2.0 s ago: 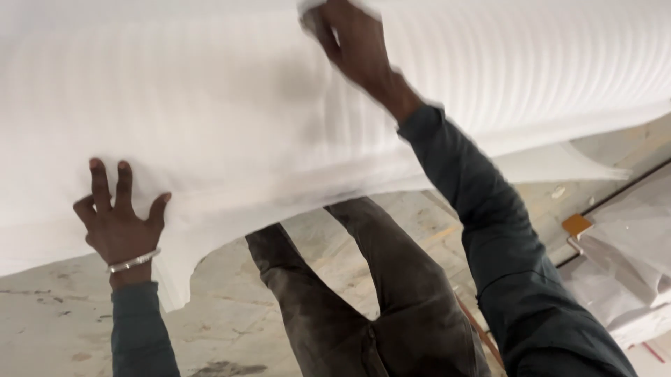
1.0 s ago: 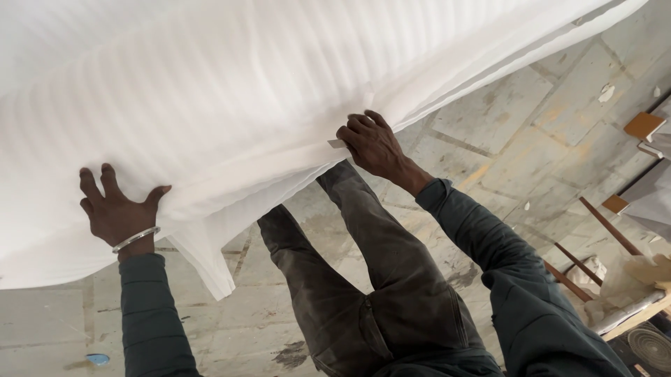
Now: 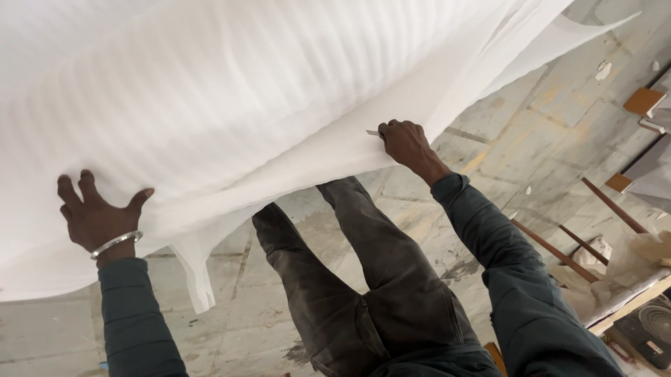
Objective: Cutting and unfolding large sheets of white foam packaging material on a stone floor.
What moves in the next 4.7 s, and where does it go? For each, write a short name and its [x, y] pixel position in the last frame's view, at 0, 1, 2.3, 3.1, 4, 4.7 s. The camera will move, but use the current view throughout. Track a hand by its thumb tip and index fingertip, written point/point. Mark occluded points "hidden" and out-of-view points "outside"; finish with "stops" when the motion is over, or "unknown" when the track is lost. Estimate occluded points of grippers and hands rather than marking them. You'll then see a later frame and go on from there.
small utility knife: [374, 133] [466, 57] [399, 127] [374, 146] [367, 133] [370, 123]
white foam sheets: [351, 141] [388, 112] [381, 129] [326, 152] [314, 156] [320, 90]
left hand: [154, 197]/[89, 184] [152, 199]/[88, 186] [151, 191]/[85, 176] [160, 160]/[98, 146] [245, 153]/[219, 130] [332, 123]/[312, 98]
right hand: [385, 133]/[385, 136] [470, 58]/[463, 55] [404, 127]/[396, 129] [378, 145]/[372, 145] [370, 134]/[363, 133] [372, 124]/[365, 123]

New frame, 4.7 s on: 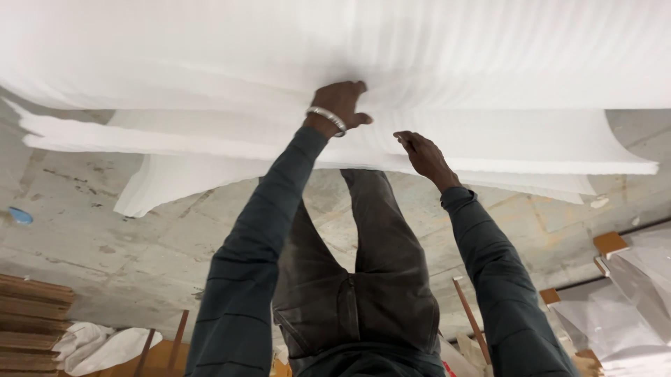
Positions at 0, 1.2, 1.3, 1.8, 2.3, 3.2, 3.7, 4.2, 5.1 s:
small utility knife: [401, 137] [506, 80] [516, 75] outside outside outside outside [597, 1] [637, 10]
left hand: [371, 120]/[363, 88] [476, 37]/[455, 24] [488, 23]/[461, 24] outside outside outside [536, 33]/[506, 19] [562, 37]/[541, 12] [611, 55]/[590, 23]
right hand: [403, 139]/[396, 135] [503, 91]/[497, 76] [515, 86]/[507, 72] outside outside outside outside [604, 3]/outside [644, 11]/[643, 7]

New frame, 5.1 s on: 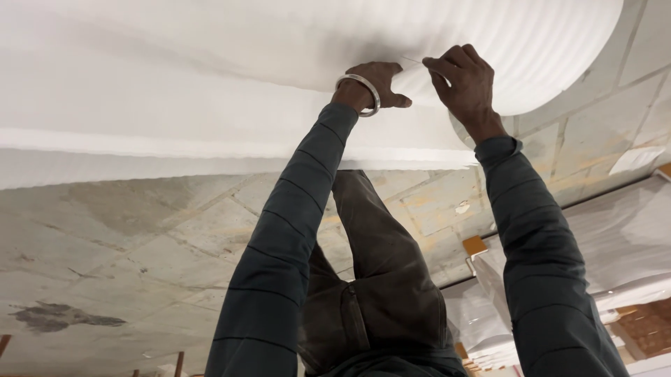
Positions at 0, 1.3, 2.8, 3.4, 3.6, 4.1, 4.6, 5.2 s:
small utility knife: [424, 64] [432, 9] [452, 129] [336, 190] [293, 242] [264, 270] [229, 218] [115, 176]
left hand: [409, 106]/[395, 69] [357, 36]/[346, 1] [359, 145]/[340, 132] [345, 189]/[337, 175] [300, 236]/[297, 230] [269, 263]/[265, 257] [230, 210]/[227, 204] [120, 168]/[118, 165]
right hand: [431, 66]/[427, 61] [439, 14]/[435, 7] [462, 133]/[461, 128] [356, 176]/[358, 135] [356, 133]/[357, 97] [339, 135]/[322, 106] [327, 27]/outside outside

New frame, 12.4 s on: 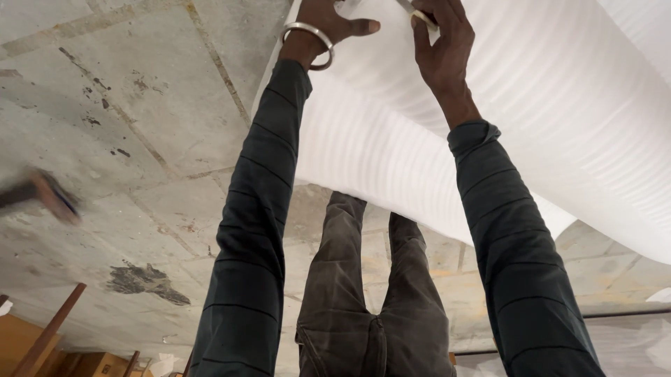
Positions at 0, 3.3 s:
small utility knife: [417, 14] [449, 32]
left hand: [373, 25]/outside [370, 35]/[363, 4]
right hand: [417, 14]/[418, 5] [451, 43]/[454, 34]

